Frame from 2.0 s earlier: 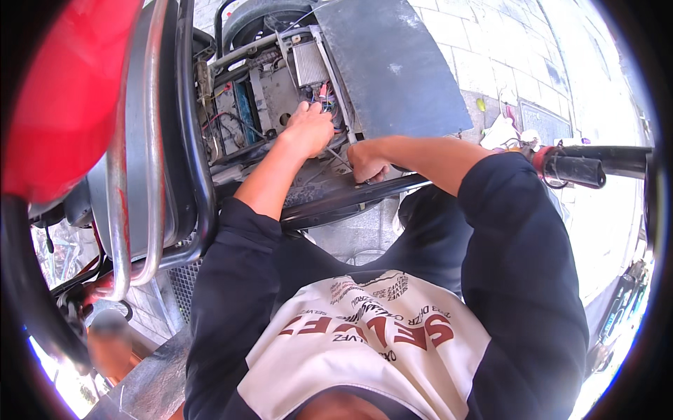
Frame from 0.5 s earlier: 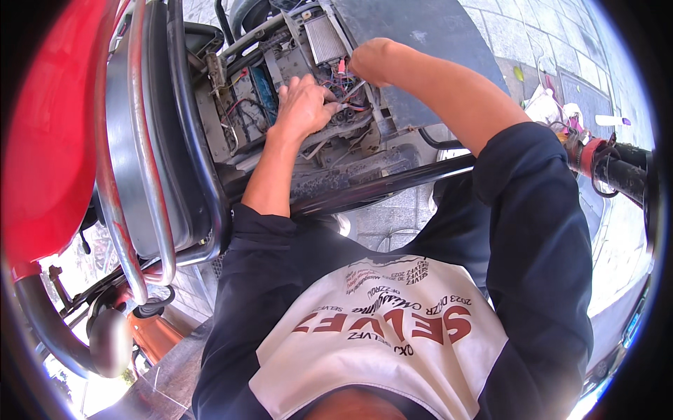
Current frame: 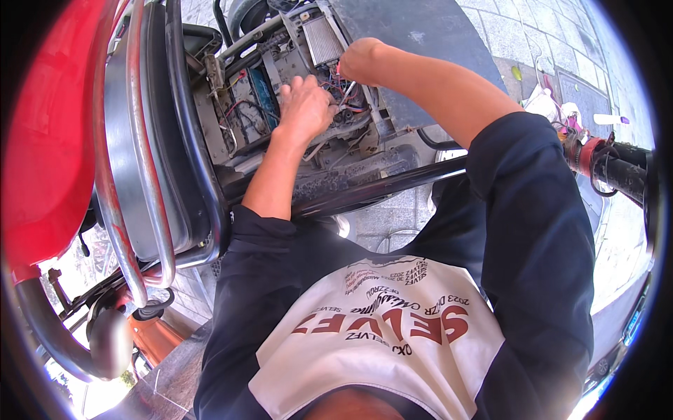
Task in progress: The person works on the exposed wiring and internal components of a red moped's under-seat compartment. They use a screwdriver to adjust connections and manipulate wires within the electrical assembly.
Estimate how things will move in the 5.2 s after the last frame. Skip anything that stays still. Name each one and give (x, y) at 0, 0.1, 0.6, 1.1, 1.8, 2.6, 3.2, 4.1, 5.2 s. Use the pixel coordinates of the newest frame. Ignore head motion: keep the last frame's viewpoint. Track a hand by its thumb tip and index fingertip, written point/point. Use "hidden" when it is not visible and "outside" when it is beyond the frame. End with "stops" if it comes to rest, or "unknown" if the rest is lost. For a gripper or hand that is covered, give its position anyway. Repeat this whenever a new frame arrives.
slim metal wrench: (347, 92) (344, 93) (329, 86) (340, 88) (364, 115) (368, 126) (361, 138) (355, 95) (356, 93)
left hand: (334, 110)/(332, 104) (334, 110)/(331, 104) (332, 108)/(324, 105) (332, 111)/(327, 106) (341, 110)/(339, 108) (345, 116)/(345, 113) (341, 117)/(344, 117) (338, 111)/(334, 103) (340, 110)/(333, 103)
right hand: (368, 77)/(361, 77) (360, 75)/(357, 74) (338, 69)/(336, 67) (352, 69)/(350, 67) (401, 118)/(395, 116) (399, 143)/(397, 136) (391, 158)/(398, 162) (386, 80)/(375, 78) (382, 77)/(378, 78)

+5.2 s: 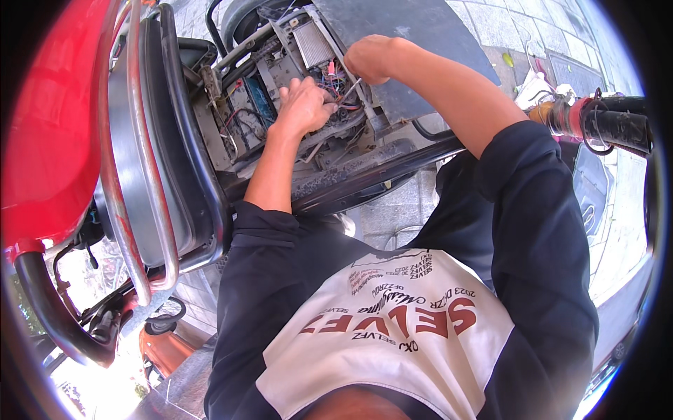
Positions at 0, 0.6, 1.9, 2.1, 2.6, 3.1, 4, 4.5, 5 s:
slim metal wrench: (349, 91) (345, 89) (356, 103) (358, 103) (354, 132) (355, 107) (347, 99) (342, 101) (352, 132)
right hand: (373, 73)/(369, 75) (367, 68)/(360, 69) (384, 94)/(384, 91) (388, 97)/(384, 93) (375, 147)/(380, 151) (387, 106)/(383, 105) (379, 88)/(372, 87) (377, 94)/(371, 92) (370, 150)/(376, 146)

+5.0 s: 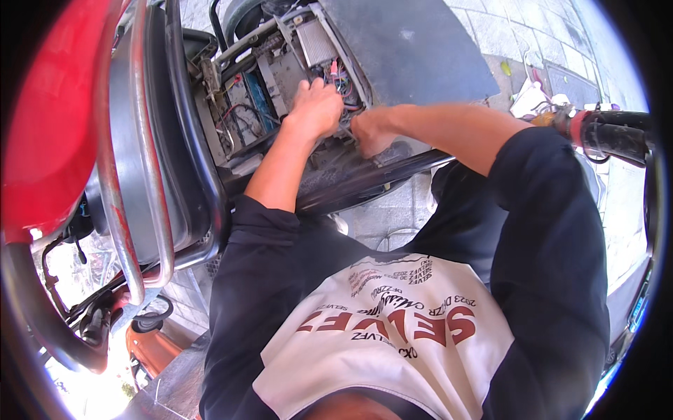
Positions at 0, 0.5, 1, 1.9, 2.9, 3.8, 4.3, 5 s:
slim metal wrench: (349, 134) (346, 110) (342, 102) (340, 101) (341, 102) (346, 100) (339, 102) (347, 129)
right hand: (367, 153)/(373, 149) (382, 120)/(385, 121) (378, 96)/(370, 95) (380, 107)/(370, 104) (378, 101)/(370, 99) (367, 87)/(360, 85) (371, 101)/(361, 98) (367, 148)/(376, 146)

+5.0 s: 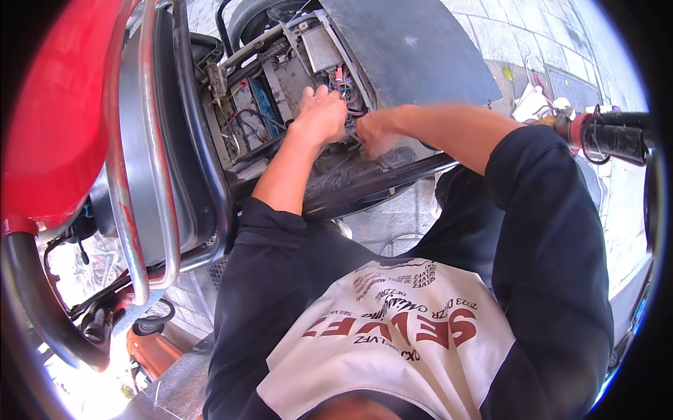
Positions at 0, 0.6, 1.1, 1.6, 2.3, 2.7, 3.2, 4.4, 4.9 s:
slim metal wrench: (352, 133) (351, 114) (346, 104) (348, 103) (345, 105) (345, 105) (353, 114) stops
left hand: (334, 125)/(332, 120) (337, 126)/(340, 121) (333, 117)/(332, 112) (333, 117)/(331, 111) (335, 120)/(332, 113) (333, 119)/(332, 112) (332, 121)/(331, 117) (312, 97)/(303, 97) (318, 134)/(312, 120)
right hand: (372, 152)/(381, 150) (379, 146)/(388, 147) (384, 114)/(385, 114) (381, 104)/(375, 101) (380, 102)/(372, 99) (384, 99)/(372, 96) (376, 129)/(376, 121) (385, 111)/(385, 113) (386, 106)/(383, 108)

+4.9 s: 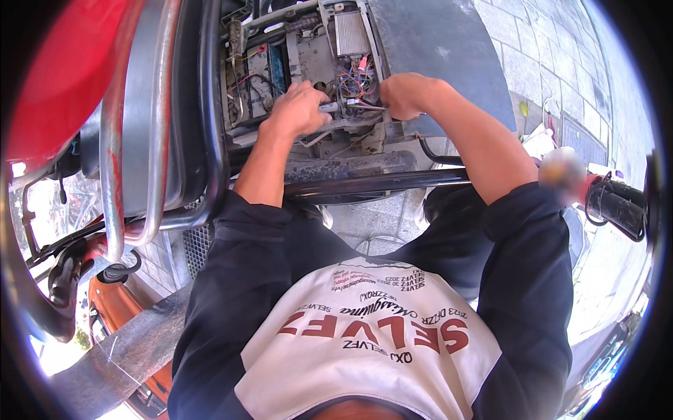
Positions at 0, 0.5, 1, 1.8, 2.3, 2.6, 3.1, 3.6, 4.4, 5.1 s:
slim metal wrench: (368, 106) (366, 102) (360, 121) (368, 104) (367, 101) (369, 95) (367, 94) (365, 103) (363, 100) (364, 95)
left hand: (328, 117)/(324, 102) (329, 114)/(322, 96) (321, 135)/(314, 129) (316, 145)/(305, 145) (333, 146)/(320, 144) (333, 146)/(319, 145) (331, 146)/(317, 147) (335, 149)/(320, 148) (339, 145)/(322, 147) (341, 145)/(326, 145)
right hand: (402, 107)/(398, 108) (394, 104)/(393, 103) (373, 140)/(385, 138) (392, 111)/(389, 110) (392, 108)/(390, 106) (389, 95)/(391, 98) (389, 103)/(387, 100) (373, 133)/(383, 133) (389, 105)/(386, 104) (389, 98)/(391, 101)

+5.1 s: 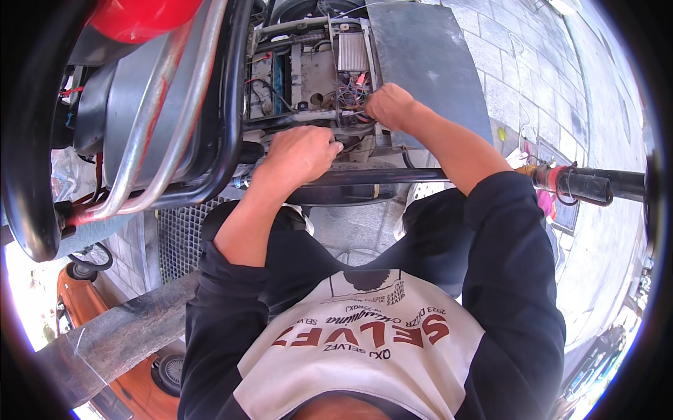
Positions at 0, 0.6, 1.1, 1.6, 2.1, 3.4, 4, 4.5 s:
left hand: (337, 147)/(322, 148) (339, 148)/(323, 149) (324, 143)/(309, 145) (328, 144)/(313, 146) (333, 148)/(317, 146) (339, 146)/(322, 148) stops
right hand: (380, 114)/(381, 117) (367, 134)/(373, 131) (368, 117)/(370, 112) (377, 112)/(374, 111) (377, 121)/(377, 120) stops

